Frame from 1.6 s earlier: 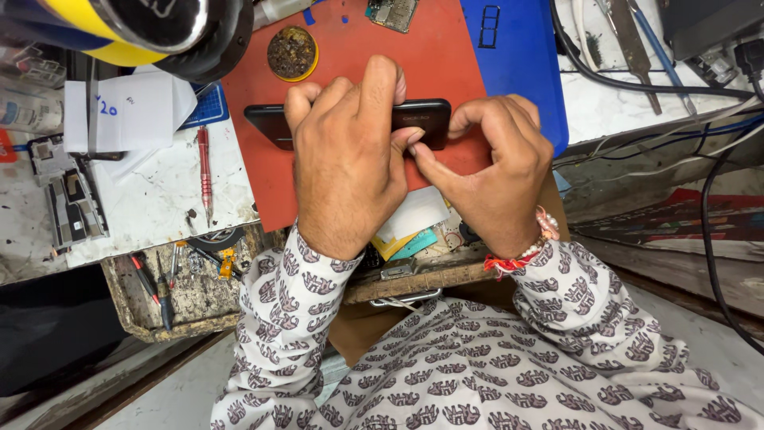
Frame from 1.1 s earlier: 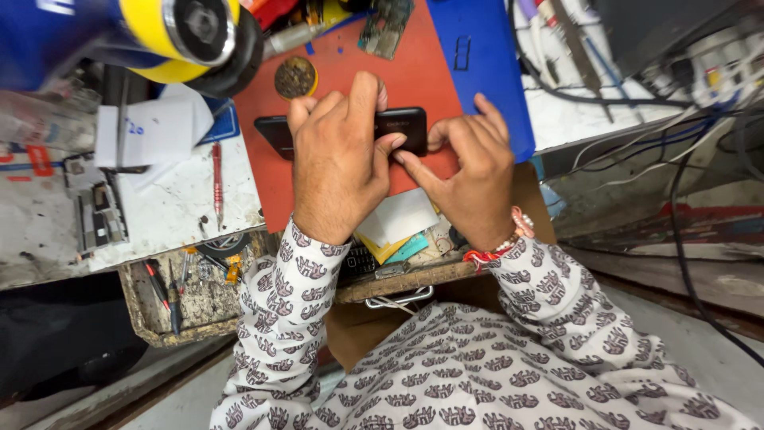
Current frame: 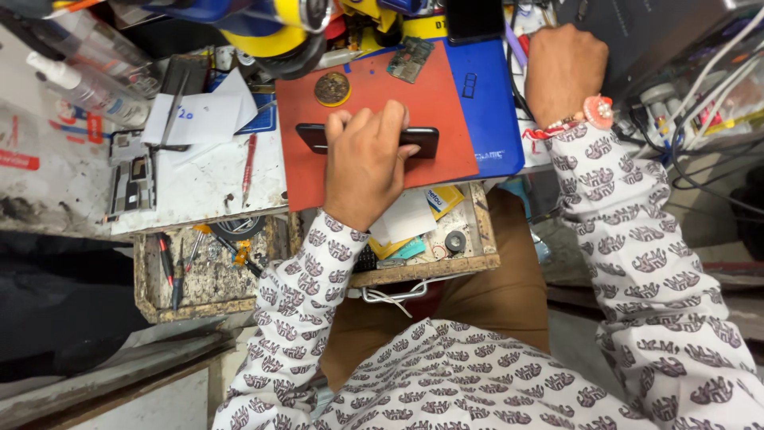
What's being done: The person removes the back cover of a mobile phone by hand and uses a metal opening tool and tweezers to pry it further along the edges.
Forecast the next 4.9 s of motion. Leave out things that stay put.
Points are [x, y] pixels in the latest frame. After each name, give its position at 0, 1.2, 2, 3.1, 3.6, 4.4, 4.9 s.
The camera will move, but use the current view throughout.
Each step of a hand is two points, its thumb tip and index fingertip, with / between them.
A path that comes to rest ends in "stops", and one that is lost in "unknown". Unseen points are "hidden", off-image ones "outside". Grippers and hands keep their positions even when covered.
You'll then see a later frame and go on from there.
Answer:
black smartphone: [368, 140] [357, 167] [351, 154] [355, 152] [362, 153] [366, 112] [337, 126]
brownish metal tweezers: hidden hidden [535, 158] [435, 146] [439, 134] [443, 88] [416, 134]
left hand: [416, 146]/[403, 124] [391, 169]/[392, 162] [373, 164]/[370, 158] [380, 167]/[376, 171] [390, 176]/[376, 180] [396, 152]/[356, 69] [369, 159]/[320, 77]
right hand: [549, 54]/[550, 52] [566, 50]/[572, 52] [520, 153]/[522, 147] [399, 171]/[404, 119] [404, 178]/[411, 97] [415, 148]/[386, 35] [386, 157]/[360, 103]

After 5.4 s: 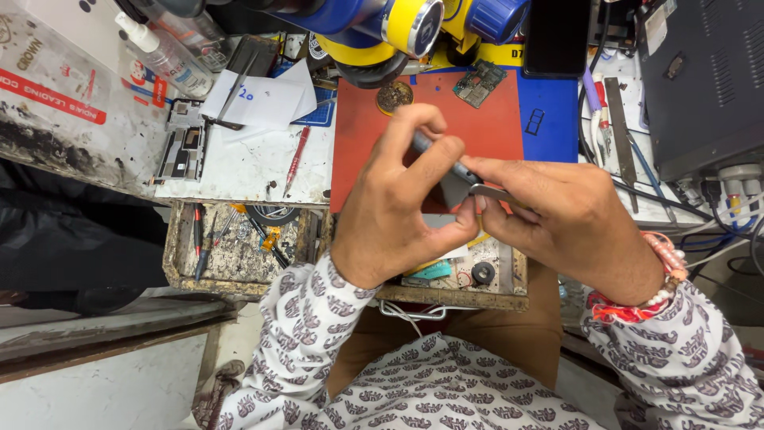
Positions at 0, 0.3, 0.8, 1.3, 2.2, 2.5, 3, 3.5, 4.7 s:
black smartphone: [444, 173] [456, 185] [467, 181] [463, 185] [458, 184] [459, 185] [466, 178] [323, 278] [181, 404]
brownish metal tweezers: [501, 196] [581, 156] [614, 207] [608, 220] [597, 203] [594, 197] [601, 193] [614, 138] hidden
left hand: [473, 206]/[458, 146] [486, 196]/[453, 172] [483, 183]/[447, 167] [487, 192]/[467, 173] [482, 190]/[464, 178] [482, 187]/[463, 173] [456, 178]/[435, 166] [305, 320]/[270, 277] outside
right hand: [479, 208]/[467, 160] [570, 170]/[552, 160] [703, 165]/[639, 188] [551, 201]/[601, 193] [533, 183]/[575, 175] [528, 180]/[562, 177] [581, 185]/[583, 178] [610, 154]/[626, 127] [411, 277]/[391, 274]

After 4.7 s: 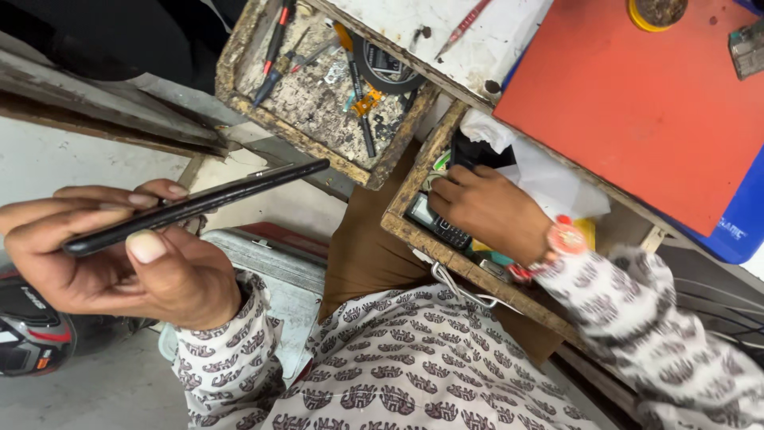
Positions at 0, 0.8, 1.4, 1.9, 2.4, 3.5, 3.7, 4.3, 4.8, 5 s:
black smartphone: [199, 205] [200, 196] [212, 201] [219, 198] [236, 196] [222, 186] [241, 175] [350, 172] [586, 227] [657, 203]
long steel tweezers: hidden hidden hidden [478, 188] [482, 242] hidden hidden [708, 306] [700, 266] [701, 290]
perforated silver tweezers: hidden hidden hidden hidden hidden outside [581, 91] [708, 250] outside outside
left hand: [140, 227]/[98, 216] [156, 214]/[133, 201] [170, 220]/[126, 206] [178, 211]/[146, 195] [197, 203]/[164, 186] [174, 196]/[153, 182] [193, 189]/[175, 169] [324, 172]/[279, 147] [577, 267]/[568, 226] [647, 235]/[659, 198]
right hand: [466, 216]/[448, 200] [469, 215]/[455, 207] [468, 203]/[453, 196] [473, 202]/[469, 191] [486, 252]/[474, 238] [564, 27]/[568, 15] [609, 130]/[604, 135] [657, 263]/[639, 262] [707, 249]/[713, 261] [718, 245]/outside

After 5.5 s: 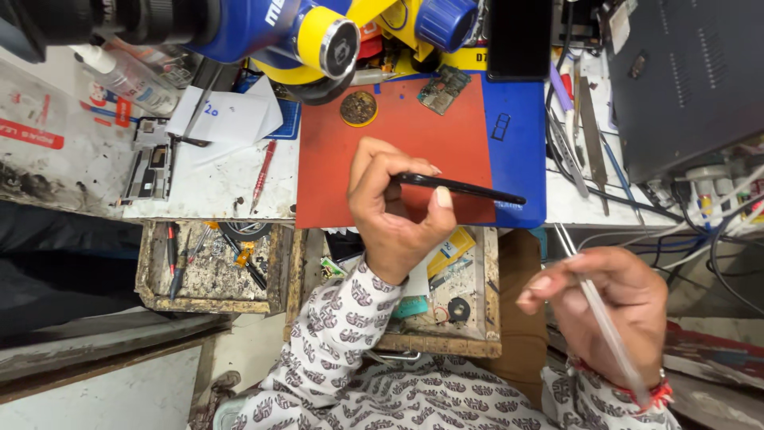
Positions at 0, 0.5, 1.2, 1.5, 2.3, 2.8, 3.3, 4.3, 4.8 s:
black smartphone: [456, 189] [452, 178] [446, 173] [449, 172] [465, 177] [471, 178] [463, 176] [435, 169] [445, 170]
long steel tweezers: [600, 313] [599, 187] [570, 211] [552, 221] [479, 250] [469, 248] [533, 246] [498, 247] [493, 251]
left hand: [445, 187]/[425, 171] [447, 178]/[428, 170] [442, 174]/[422, 167] [443, 174]/[422, 170] [447, 175]/[429, 174] [448, 176]/[435, 169] [440, 168]/[419, 165] [468, 180]/[439, 172] [468, 183]/[445, 167]
right hand: [587, 289]/[571, 262] [545, 193]/[548, 165] [504, 189]/[527, 173] [484, 190]/[505, 172] [452, 204]/[465, 196] [451, 213]/[461, 198] [480, 212]/[491, 187] [467, 204]/[471, 187] [467, 205]/[472, 181]

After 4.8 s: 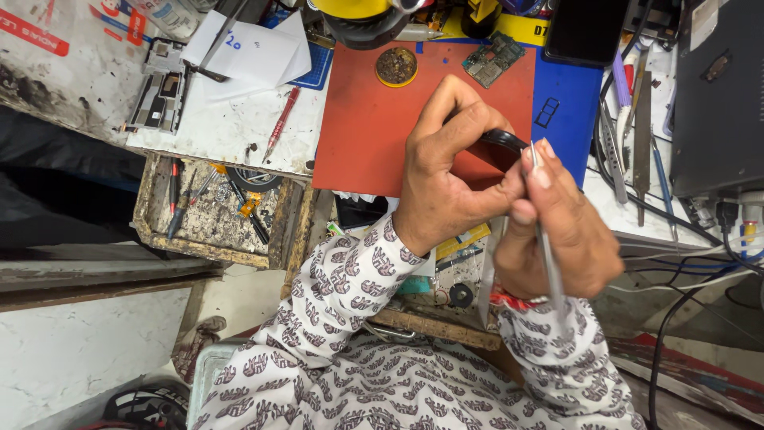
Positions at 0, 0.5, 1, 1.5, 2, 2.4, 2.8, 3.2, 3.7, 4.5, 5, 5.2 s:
black smartphone: [501, 143] [510, 147] [512, 151] [514, 152] [516, 150] [520, 156] [518, 155] [515, 155] [515, 156] [515, 155] [524, 155] [524, 157]
long steel tweezers: [547, 239] [584, 254] [571, 248] [574, 257] [605, 254] [579, 255] [601, 256] [645, 249] [582, 257] [659, 249] [579, 253] [560, 252]
left hand: [524, 162]/[503, 141] [532, 167]/[512, 144] [540, 170]/[516, 145] [544, 169]/[519, 141] [549, 170]/[520, 144] [555, 175]/[525, 144] [551, 175]/[522, 150] [546, 173]/[519, 151] [548, 175]/[519, 149] [550, 170]/[523, 142] [560, 175]/[529, 141] [555, 175]/[527, 142]
right hand: [528, 184]/[538, 158] [552, 187]/[565, 165] [549, 191]/[562, 168] [551, 182]/[562, 160] [560, 179]/[577, 158] [567, 221]/[580, 181] [581, 214]/[586, 177] [595, 198]/[595, 167] [559, 197]/[571, 173] [577, 179]/[587, 161] [560, 241]/[587, 201] [541, 216]/[557, 196]

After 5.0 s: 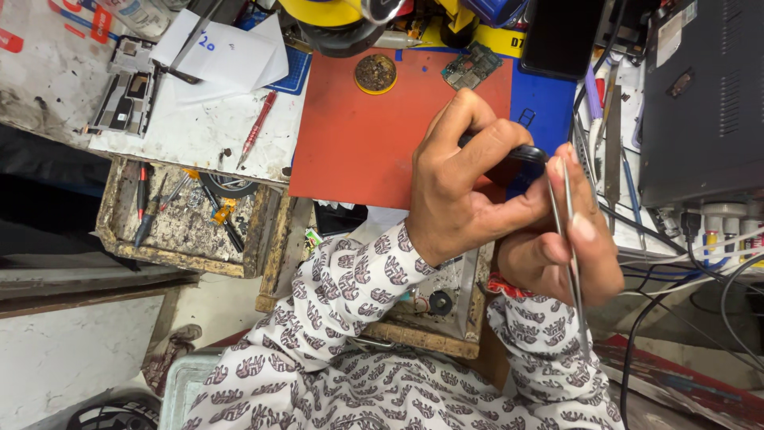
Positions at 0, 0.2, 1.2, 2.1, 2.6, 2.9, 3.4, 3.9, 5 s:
black smartphone: [517, 161] [516, 164] [512, 163] [504, 157] stops
long steel tweezers: [571, 257] [552, 256] [663, 247] [646, 248] [616, 243] [631, 243] [540, 243] [587, 261] [656, 207]
left hand: [550, 181]/[522, 149] [545, 182]/[519, 149] [542, 177]/[512, 154] [536, 165]/[503, 150] [534, 172]/[505, 152] [535, 172]/[508, 153] [536, 173]/[502, 151] [530, 171]/[500, 143] [531, 176]/[503, 157]
right hand: [552, 244]/[578, 206] [533, 221]/[548, 202] [569, 170]/[569, 164] [636, 215]/[637, 208] [589, 201]/[623, 198] [586, 206]/[609, 195] [523, 197]/[537, 199] [536, 179]/[554, 175] [571, 155]/[579, 151]

